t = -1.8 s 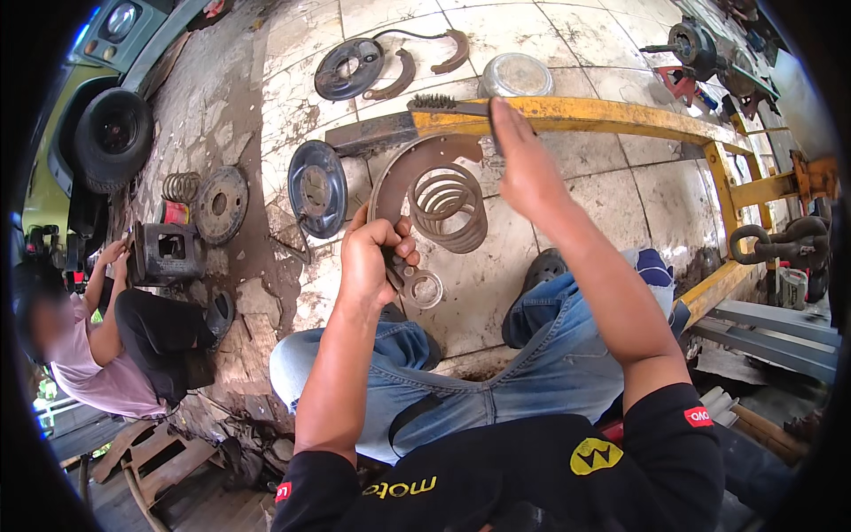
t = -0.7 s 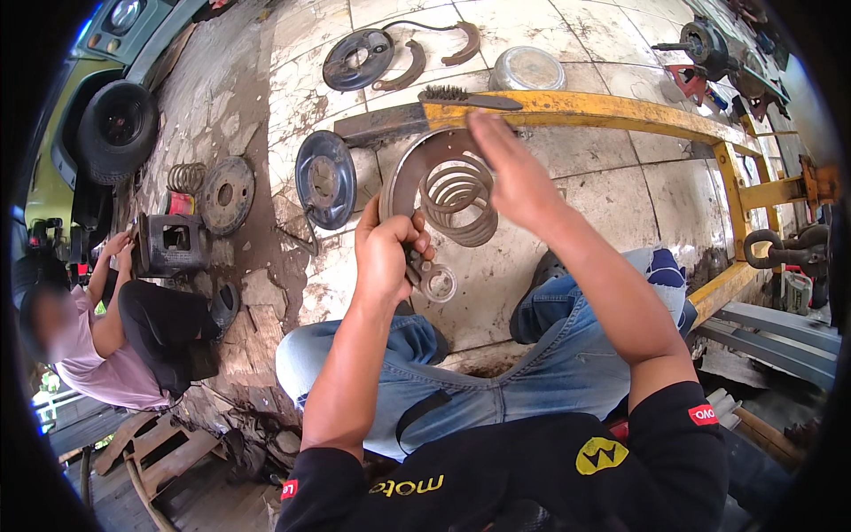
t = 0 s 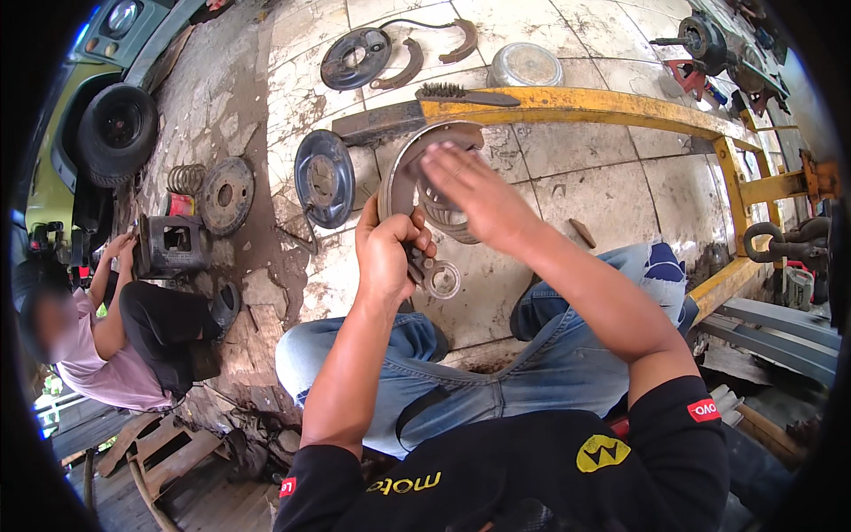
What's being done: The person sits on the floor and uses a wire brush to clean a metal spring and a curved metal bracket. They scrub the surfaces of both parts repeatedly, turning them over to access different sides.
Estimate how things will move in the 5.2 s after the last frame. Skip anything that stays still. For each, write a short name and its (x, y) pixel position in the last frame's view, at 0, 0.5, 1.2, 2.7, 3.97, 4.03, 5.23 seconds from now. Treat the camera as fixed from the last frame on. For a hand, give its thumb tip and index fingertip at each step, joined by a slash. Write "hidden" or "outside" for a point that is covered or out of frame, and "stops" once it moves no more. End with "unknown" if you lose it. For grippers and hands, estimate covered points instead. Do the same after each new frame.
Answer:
rusty curved brake shoe: (400, 176) (398, 168) (397, 175) (389, 155) (396, 164) (398, 162) (432, 177)
piece of reddish-brown sandpaper: (433, 178) (433, 170) (442, 168) (482, 135) (444, 165) (447, 163) (468, 128)
left hand: (410, 230)/(407, 196) (408, 227)/(407, 188) (408, 229)/(407, 190) (391, 220)/(393, 204) (401, 225)/(403, 210) (403, 225)/(404, 208) (428, 232)/(417, 181)
right hand: (461, 190)/(430, 160) (465, 185)/(425, 152) (471, 183)/(433, 152) (498, 157)/(482, 121) (472, 173)/(439, 143) (473, 174)/(443, 144) (486, 169)/(455, 117)

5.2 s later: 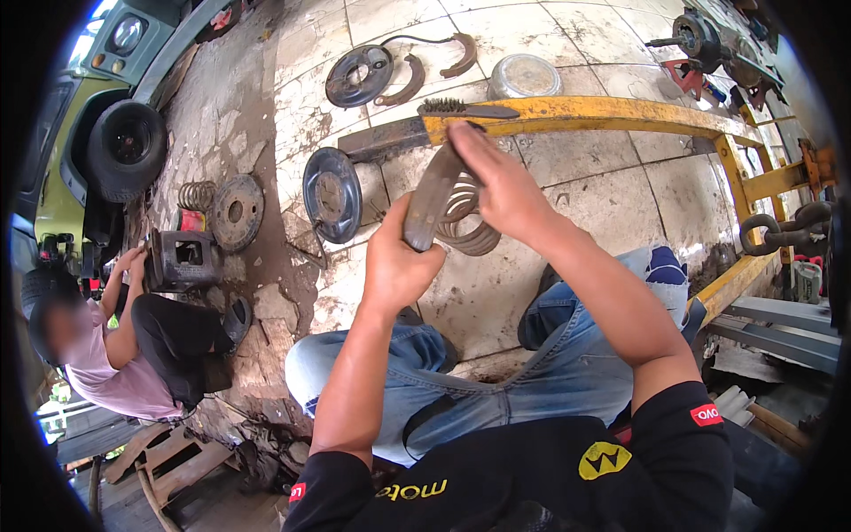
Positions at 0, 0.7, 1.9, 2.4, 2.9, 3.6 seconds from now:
rusty curved brake shoe: (432, 190) (476, 185) (430, 220) (432, 232) stops
piece of reddish-brown sandpaper: (465, 141) (501, 158) (470, 151) (448, 189) (434, 195) (436, 201)
left hand: (431, 244)/(419, 194) (435, 249)/(466, 215) (337, 192)/(379, 199) (379, 196)/(410, 205) (378, 186)/(409, 197) (380, 187)/(409, 202)
right hand: (486, 180)/(452, 130) (483, 149)/(480, 139) (465, 164)/(465, 130) (471, 204)/(443, 180) (457, 229)/(423, 198) (469, 227)/(426, 192)

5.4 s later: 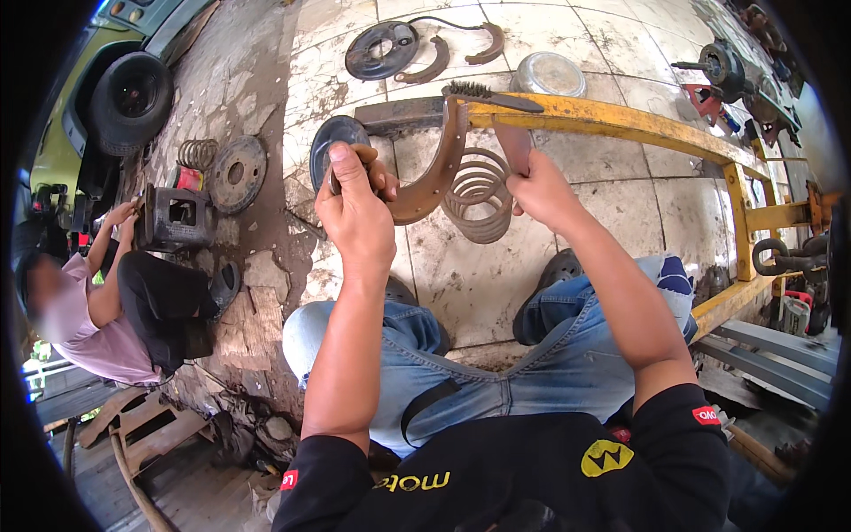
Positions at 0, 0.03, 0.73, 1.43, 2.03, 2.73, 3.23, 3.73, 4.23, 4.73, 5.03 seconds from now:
rusty curved brake shoe: (428, 193) (430, 191) (443, 196) (449, 190) (480, 209) (481, 203) (484, 189) (476, 182) (470, 187) (459, 195) (444, 201)
piece of reddish-brown sandpaper: (513, 146) (514, 147) (505, 158) (509, 157) (517, 144) (543, 114) (529, 147) (517, 162) (511, 152) (477, 173) (461, 177)
left hand: (334, 145)/(377, 160) (334, 145)/(377, 160) (348, 149)/(389, 163) (362, 156)/(405, 167) (425, 184)/(454, 198) (426, 185)/(451, 197) (446, 150)/(461, 174) (439, 144)/(448, 169) (432, 141)/(445, 171) (423, 143)/(420, 156) (411, 149)/(401, 166)
right hand: (516, 187)/(505, 167) (515, 184)/(504, 167) (506, 165)/(505, 163) (511, 152)/(508, 161) (512, 143)/(512, 156) (541, 114)/(537, 127) (537, 160)/(541, 156) (515, 172)/(521, 159) (506, 171)/(506, 157) (494, 192)/(477, 163) (477, 201)/(456, 168)

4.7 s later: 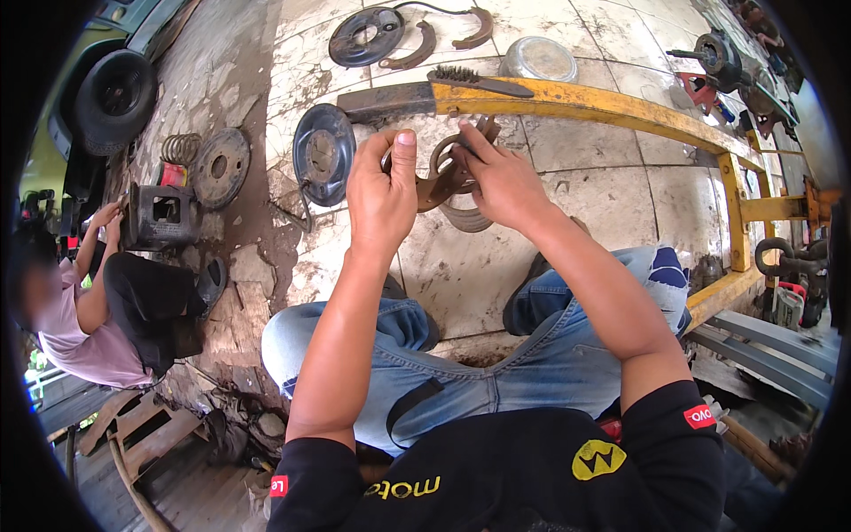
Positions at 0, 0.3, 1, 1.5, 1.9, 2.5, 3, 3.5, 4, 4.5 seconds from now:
rusty curved brake shoe: (443, 186) (428, 192) (429, 192) (418, 198) (425, 194) (437, 184) (429, 189) stops
piece of reddish-brown sandpaper: (463, 161) (446, 166) (443, 164) (438, 179) (441, 175) (478, 126) (450, 168) (446, 168) (464, 147) (448, 156)
left hand: (404, 132)/(401, 145) (391, 138)/(381, 156) (394, 164)/(386, 168) (391, 165)/(385, 167) (387, 165)/(381, 169) (389, 168)/(382, 171) (384, 166)/(378, 168) (383, 171)/(377, 173) (388, 199)/(380, 173) (392, 200)/(382, 177)
right hand: (481, 181)/(463, 151) (464, 191)/(441, 157) (463, 189)/(447, 158) (443, 204)/(429, 177) (456, 193)/(439, 162) (486, 162)/(481, 136) (459, 191)/(448, 171) (458, 190)/(453, 173) (466, 168)/(466, 160) (451, 179)/(435, 145)

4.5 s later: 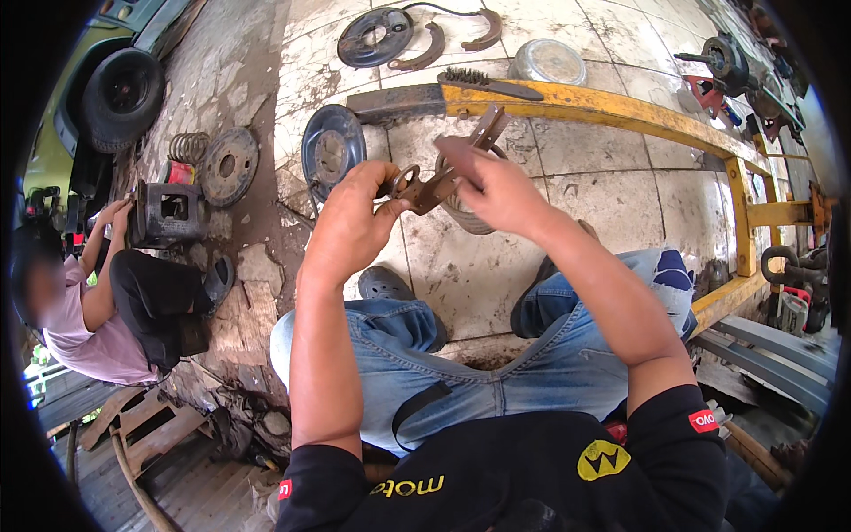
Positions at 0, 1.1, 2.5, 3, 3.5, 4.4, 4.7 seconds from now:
rusty curved brake shoe: (440, 188) (436, 183) (447, 166) (440, 175) (442, 183) (357, 196) (398, 232)
piece of reddish-brown sandpaper: (459, 158) (480, 147) (505, 133) (484, 142) (470, 156) (556, 108) (563, 112)
left hand: (403, 201)/(393, 178) (390, 178)/(385, 157) (425, 127)/(417, 124) (414, 121)/(406, 120) (372, 120)/(379, 130) (319, 221)/(325, 209) (361, 256)/(365, 247)
right hand: (462, 181)/(446, 147) (490, 173)/(467, 137) (497, 152)/(493, 157) (486, 171)/(468, 141) (480, 179)/(463, 149) (553, 116)/(546, 89) (558, 120)/(552, 103)

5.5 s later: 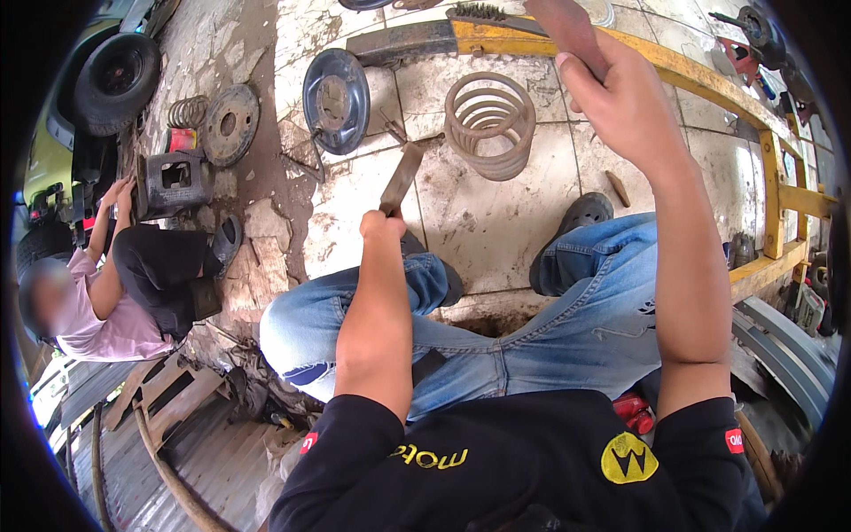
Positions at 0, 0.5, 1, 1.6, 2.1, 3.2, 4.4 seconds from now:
rusty curved brake shoe: (400, 180) (376, 151) (444, 86) (481, 101) (466, 107) (424, 92) (420, 123)
piece of reddish-brown sandpaper: (569, 31) (575, 30) (608, 47) (603, 45) (608, 38) (470, 58) (435, 81)
left hand: (371, 204)/(375, 198) (312, 174)/(317, 167) (321, 75)/(338, 61) (424, 105)/(428, 97) (395, 95)/(433, 133) (387, 98)/(414, 119) (385, 128)/(432, 137)
right hand: (559, 53)/(560, 43) (609, 2)/outside (646, 25)/(604, 18) (637, 22)/(581, 20) (647, 19)/(591, 14) (466, 86)/(461, 37) (457, 98)/(460, 48)

